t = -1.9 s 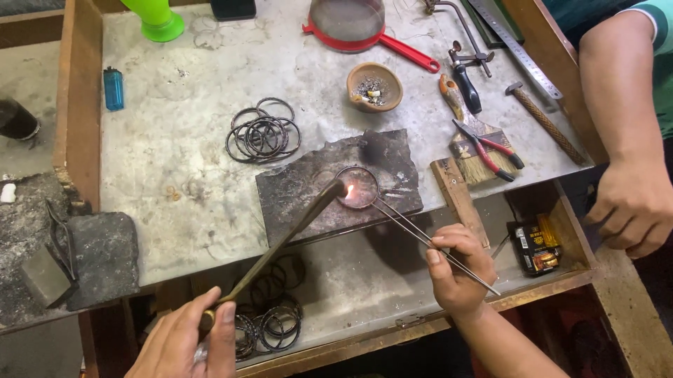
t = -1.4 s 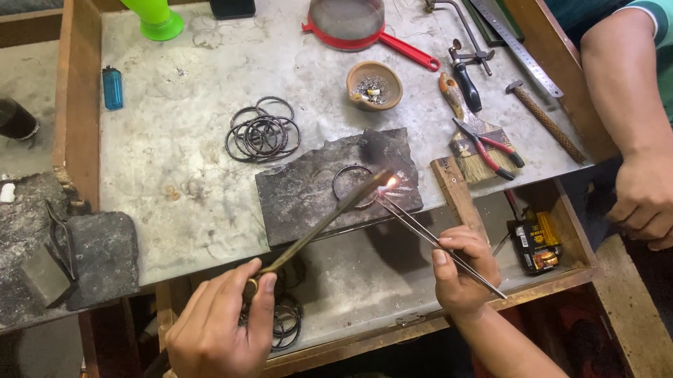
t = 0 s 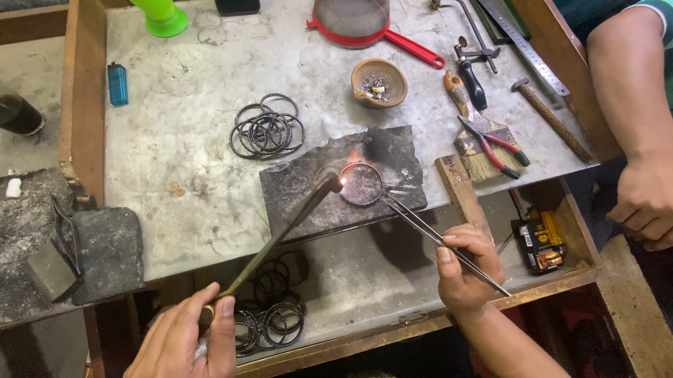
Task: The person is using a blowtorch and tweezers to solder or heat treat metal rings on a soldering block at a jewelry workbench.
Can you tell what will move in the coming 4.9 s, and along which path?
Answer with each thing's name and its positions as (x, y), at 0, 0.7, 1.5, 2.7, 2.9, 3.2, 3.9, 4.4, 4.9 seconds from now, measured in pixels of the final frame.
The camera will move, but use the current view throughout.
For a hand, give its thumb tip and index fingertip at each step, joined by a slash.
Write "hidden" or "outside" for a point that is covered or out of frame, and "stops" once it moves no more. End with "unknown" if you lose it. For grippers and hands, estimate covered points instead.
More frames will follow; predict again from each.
brass blowtorch: (276, 242) (272, 247) (261, 236) (313, 232) (304, 241) (280, 252) (324, 217) (290, 204) (275, 228)
long metal tweezers: (446, 245) (447, 247) (451, 247) (466, 249) stops
left hand: (227, 301)/(217, 285) (216, 312)/(209, 294) (213, 290)/(207, 281) (263, 273)/(252, 266) (250, 286)/(243, 276) (224, 311)/(216, 293) (272, 258)/(264, 250) (245, 245)/(239, 239) (227, 275)/(220, 268)
right hand: (445, 248)/(449, 242) (449, 249)/(452, 244) (454, 250)/(456, 244) (469, 251)/(474, 246) stops

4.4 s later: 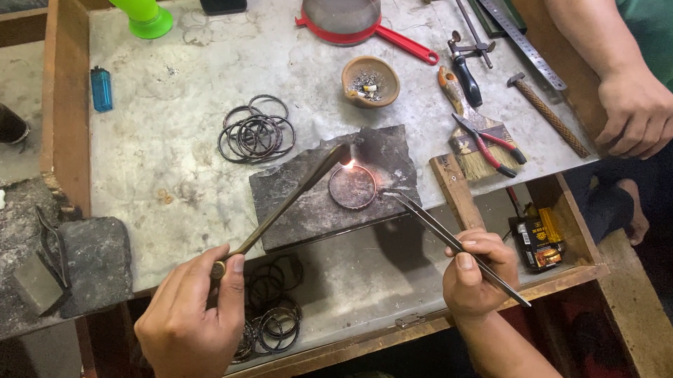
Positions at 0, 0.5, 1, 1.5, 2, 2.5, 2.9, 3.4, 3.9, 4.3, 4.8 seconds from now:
brass blowtorch: (279, 210) (264, 235) (286, 261) (270, 256) (262, 255) (250, 236) (263, 216) (290, 207) (302, 236) (303, 247) (287, 258)
left hand: (232, 255)/(226, 249) (214, 286)/(208, 279) (231, 318)/(224, 300) (222, 325)/(213, 296) (210, 316)/(204, 298) (203, 287)/(198, 280) (215, 266)/(207, 262) (242, 257)/(233, 248) (249, 280)/(239, 272) (249, 293)/(241, 282) (234, 313)/(225, 298)

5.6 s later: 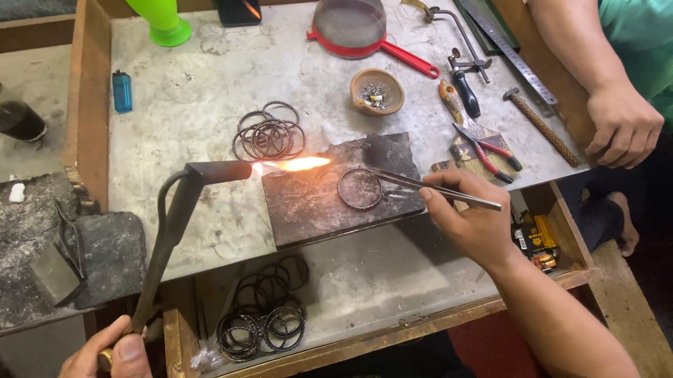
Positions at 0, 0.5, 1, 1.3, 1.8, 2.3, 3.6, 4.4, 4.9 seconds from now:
brass blowtorch: (166, 242) (136, 249) (99, 244) (76, 240) (88, 239) (110, 242) (206, 243) (234, 223) (232, 252)
long metal tweezers: (433, 188) (452, 173) (455, 173) (393, 129) (400, 269) (338, 283) (437, 235) (413, 231) (420, 205)
dark metal ring: (360, 189) (357, 175) (364, 177) (302, 134) (279, 141) (279, 141) hidden hidden hidden
dark metal ring: (291, 272) (291, 272) (291, 272) (291, 272) (291, 272) (291, 272) (343, 203) (345, 179) (339, 185)
left hand: (135, 332)/(128, 317) (121, 336)/(117, 322) unknown
right hand: (427, 190)/(428, 180) (443, 168)/(436, 169) (451, 167)/(449, 167) (383, 127)/(381, 131) (388, 275)/(385, 261) (323, 289)/(321, 277) (412, 234)/(413, 222) (406, 235)/(404, 222) (406, 213)/(401, 204)

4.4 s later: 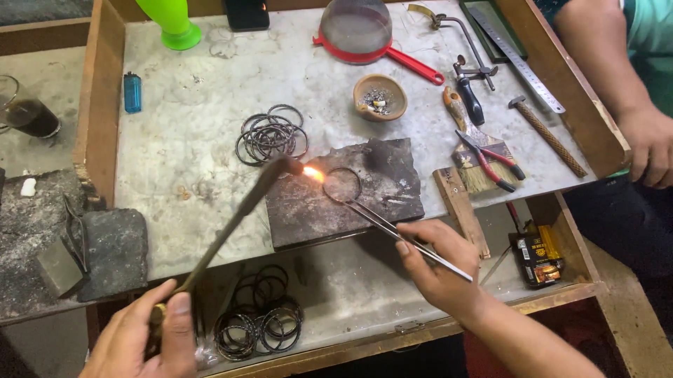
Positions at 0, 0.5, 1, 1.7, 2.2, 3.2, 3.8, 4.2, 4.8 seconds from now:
brass blowtorch: (231, 226) (229, 254) (273, 254) (282, 249) (279, 257) (290, 232) (260, 218) (246, 226) (284, 233)
long metal tweezers: (408, 240) (415, 215) (457, 214) (421, 229) (411, 264) (420, 266) (421, 263) stops
left hand: (181, 298)/(174, 281) (167, 325)/(165, 304) (215, 309)/(210, 285) (223, 305)/(216, 285) (224, 310)/(216, 289) (239, 276)/(232, 267) (218, 262)/(209, 260) (200, 279)/(195, 272) (237, 276)/(229, 269)
right hand: (401, 244)/(400, 231) (401, 222)/(397, 213) (448, 218)/(442, 208) (413, 234)/(413, 224) (411, 273)/(408, 261) (411, 270)/(415, 262) (413, 267)/(417, 260) (416, 267)/(419, 260) (420, 264)/(423, 258)

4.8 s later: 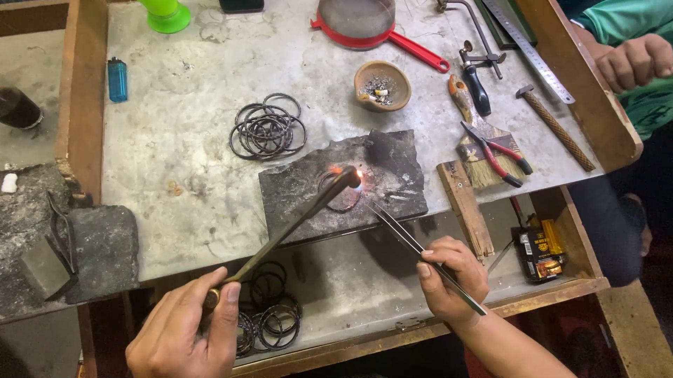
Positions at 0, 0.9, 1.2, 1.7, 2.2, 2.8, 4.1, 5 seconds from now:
brass blowtorch: (282, 233) (294, 240) (273, 220) (244, 236) (249, 234) (251, 259) (243, 267) (241, 266)
left hand: (232, 280)/(223, 273) (240, 286)/(232, 278) (228, 267)/(218, 260) (197, 287)/(191, 282) (198, 289)/(191, 284) (193, 325)/(191, 304) (187, 332)/(185, 313) (194, 323)/(190, 305)

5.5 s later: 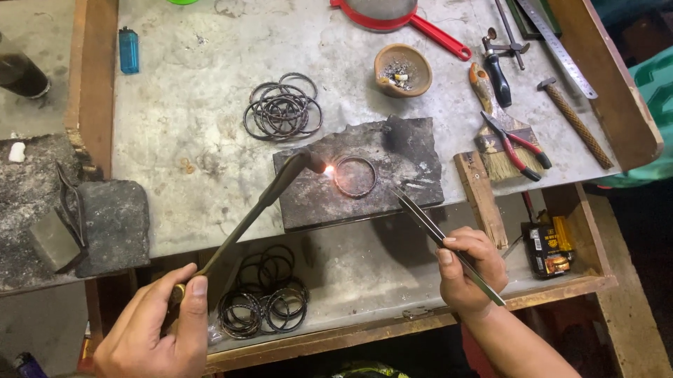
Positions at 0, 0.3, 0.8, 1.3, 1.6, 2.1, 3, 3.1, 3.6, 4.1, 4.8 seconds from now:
brass blowtorch: (244, 224) (251, 210) (253, 214) (282, 245) (263, 246) (297, 229) (304, 227) (297, 234) (304, 233) (288, 202) (271, 242)
left hand: (195, 276)/(193, 269) (205, 260)/(198, 253) (201, 270)/(195, 262) (225, 299)/(220, 283) (213, 304)/(207, 286) (242, 278)/(237, 267) (251, 276)/(243, 265) (245, 284)/(238, 269) (249, 280)/(244, 269) (243, 244)/(236, 238) (217, 290)/(213, 277)

